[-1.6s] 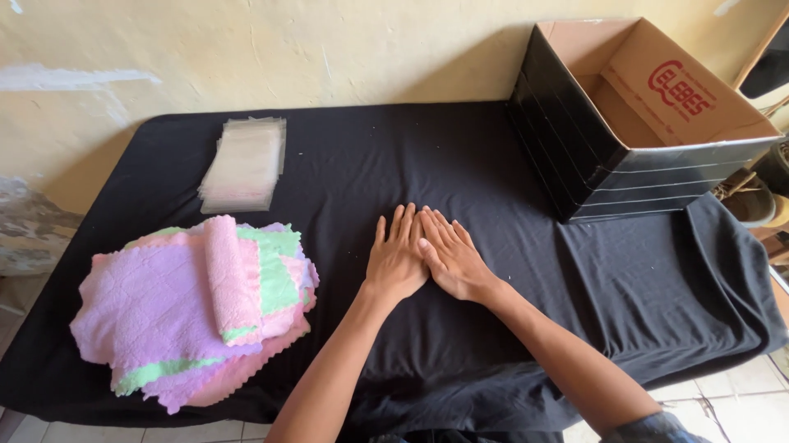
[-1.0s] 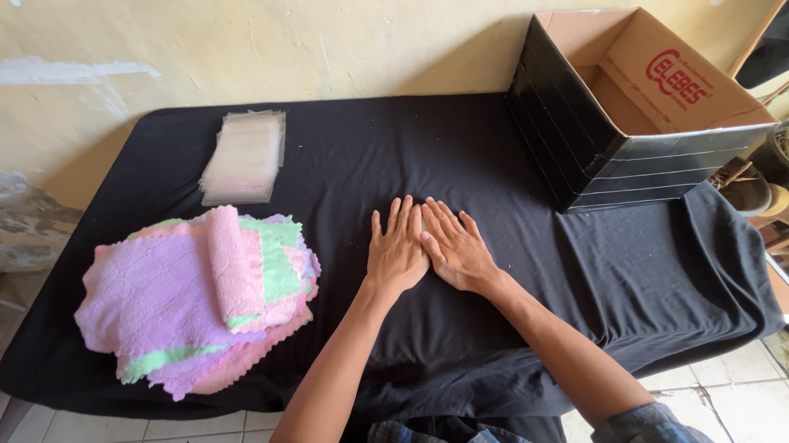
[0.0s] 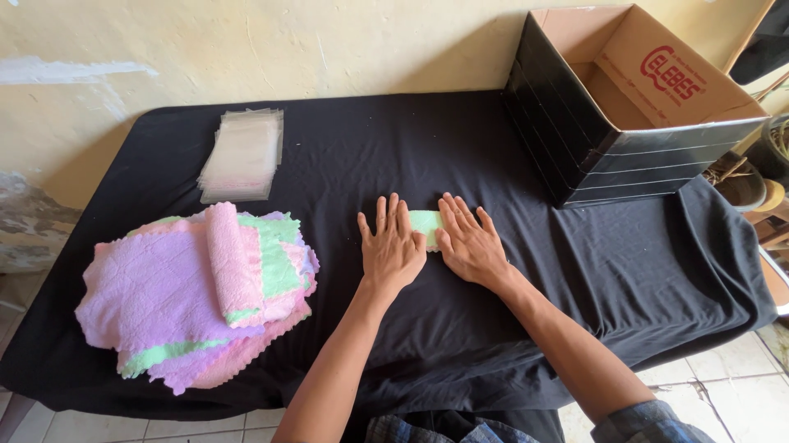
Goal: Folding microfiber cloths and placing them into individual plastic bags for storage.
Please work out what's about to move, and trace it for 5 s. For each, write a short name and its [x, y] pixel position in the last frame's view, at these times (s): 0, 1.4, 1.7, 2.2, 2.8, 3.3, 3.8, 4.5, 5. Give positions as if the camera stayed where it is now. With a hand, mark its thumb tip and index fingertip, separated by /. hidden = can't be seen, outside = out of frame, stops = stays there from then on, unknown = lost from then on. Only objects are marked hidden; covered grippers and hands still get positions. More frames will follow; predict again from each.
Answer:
clear plastic bag: hidden hidden hidden hidden [235, 156] [244, 115] [352, 144] [386, 163] [401, 155]
left hand: [414, 235]/[402, 204] [365, 194]/[357, 180] [365, 194]/[357, 179] [369, 197]/[360, 177] [375, 201]/[362, 183] [371, 182]/[362, 173] [314, 119]/[346, 101] [375, 132]/[370, 110] [376, 142]/[385, 131]
right hand: [439, 233]/[442, 205] [478, 178]/[460, 179] [474, 182]/[460, 180] [335, 151]/[320, 132] [237, 194]/[244, 177] [279, 170]/[258, 130] [394, 174]/[378, 152] [397, 184]/[401, 182] [419, 166]/[412, 156]

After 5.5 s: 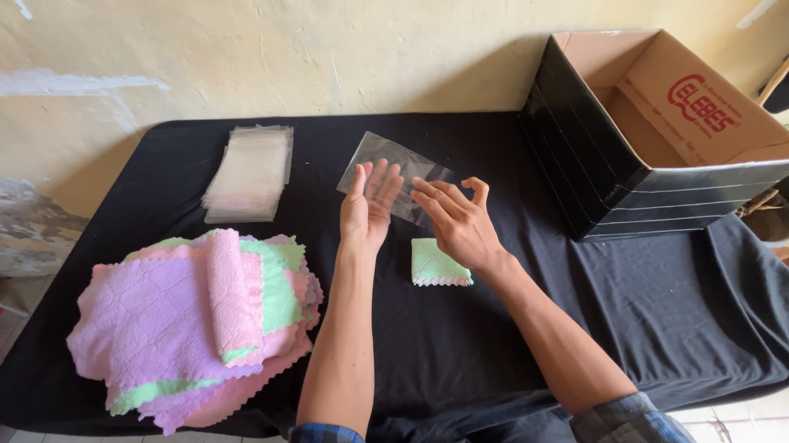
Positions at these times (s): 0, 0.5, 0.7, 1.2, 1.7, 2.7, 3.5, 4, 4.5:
folded green microfiber cloth: [439, 262] [439, 262] [439, 262] [439, 262] [439, 262] [440, 259] [432, 213] [445, 193] [434, 206]
clear plastic bag: [393, 180] [377, 178] [375, 180] [374, 182] [373, 180] [348, 182] [368, 179] [393, 172] [401, 166]
left hand: [358, 164]/[372, 162] [339, 159]/[365, 143] [346, 158]/[355, 136] [345, 158]/[351, 138] [338, 160]/[342, 138] [311, 166]/[310, 147] [359, 163]/[347, 137] [402, 175]/[394, 151] [398, 170]/[412, 140]
right hand: [436, 204]/[416, 197] [432, 224]/[399, 196] [428, 227]/[396, 200] [424, 227]/[395, 199] [417, 224]/[387, 210] [447, 262]/[442, 244] [437, 208]/[447, 194] [453, 189]/[467, 178] [449, 199]/[459, 181]

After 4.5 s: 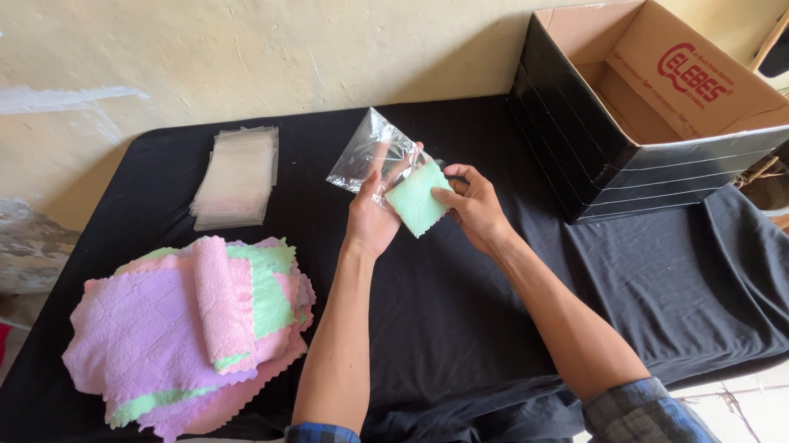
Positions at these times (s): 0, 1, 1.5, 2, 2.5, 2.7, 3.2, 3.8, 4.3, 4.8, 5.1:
folded green microfiber cloth: [420, 198] [427, 193] [409, 190] [401, 193] [384, 190] [386, 185] [381, 195] [387, 187] [382, 194] [382, 190] [385, 183]
clear plastic bag: [381, 161] [393, 163] [381, 170] [381, 179] [361, 175] [365, 171] [362, 177] [375, 175] [372, 184] [371, 178] [380, 178]
left hand: [377, 166]/[391, 133] [420, 189]/[403, 148] [391, 175]/[384, 156] [342, 161]/[400, 150] [313, 161]/[370, 145] [328, 161]/[378, 145] [307, 180]/[361, 137] [341, 170]/[382, 139] [308, 175]/[367, 140] [336, 168]/[372, 137] [343, 168]/[385, 136]
right hand: [434, 191]/[444, 171] [441, 180]/[466, 168] [429, 201]/[411, 191] [421, 206]/[410, 194] [398, 233]/[388, 201] [400, 234]/[387, 192] [395, 241]/[377, 198] [396, 239]/[380, 189] [396, 242]/[375, 196] [396, 243]/[375, 197] [398, 237]/[378, 190]

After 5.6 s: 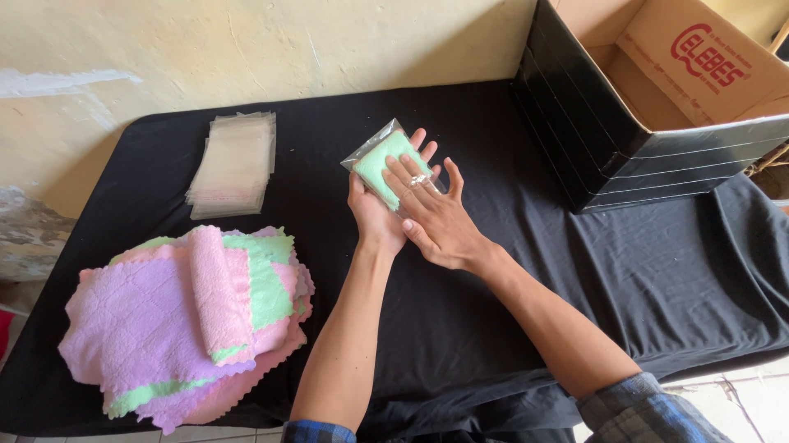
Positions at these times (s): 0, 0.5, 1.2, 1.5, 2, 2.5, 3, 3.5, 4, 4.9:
folded green microfiber cloth: [391, 169] [393, 166] [397, 164] [396, 172] [381, 176] [380, 145] [425, 175] [432, 185] [432, 188] [433, 195]
clear plastic bag: [392, 171] [399, 173] [405, 171] [406, 177] [393, 177] [384, 125] [421, 148] [430, 159] [431, 167] [433, 195]
left hand: [359, 161]/[400, 128] [366, 161]/[411, 133] [371, 153]/[409, 138] [342, 142]/[383, 149] [368, 158]/[373, 162] [376, 156]/[368, 148] [412, 163]/[411, 162] [415, 167]/[417, 163] [410, 165]/[415, 152] [414, 194]/[407, 187]
right hand: [405, 225]/[383, 175] [405, 221]/[385, 173] [409, 219]/[390, 168] [405, 229]/[383, 181] [411, 222]/[389, 195] [441, 167]/[447, 144] [445, 162]/[442, 168] [447, 158]/[448, 175] [452, 159]/[447, 160] [454, 168]/[446, 165]

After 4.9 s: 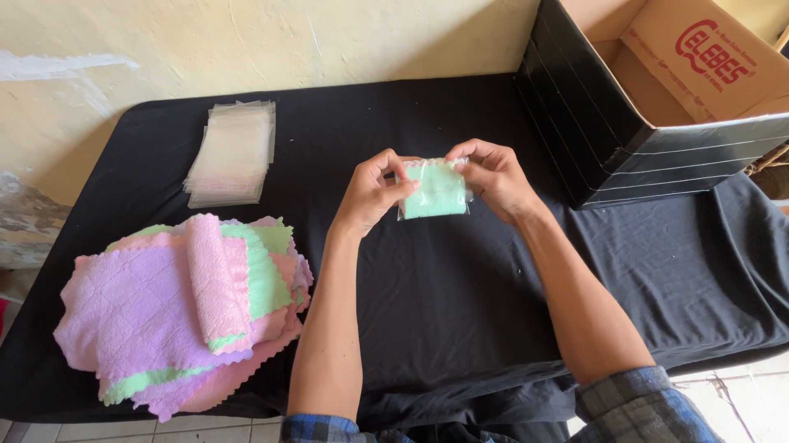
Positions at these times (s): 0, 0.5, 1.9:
folded green microfiber cloth: [434, 188] [431, 187] [418, 171]
clear plastic bag: [434, 188] [431, 187] [418, 167]
left hand: [415, 186]/[408, 179] [413, 178]/[407, 142] [408, 155]/[402, 161]
right hand: [455, 161]/[448, 158] [446, 172]/[449, 146] [418, 168]/[416, 178]

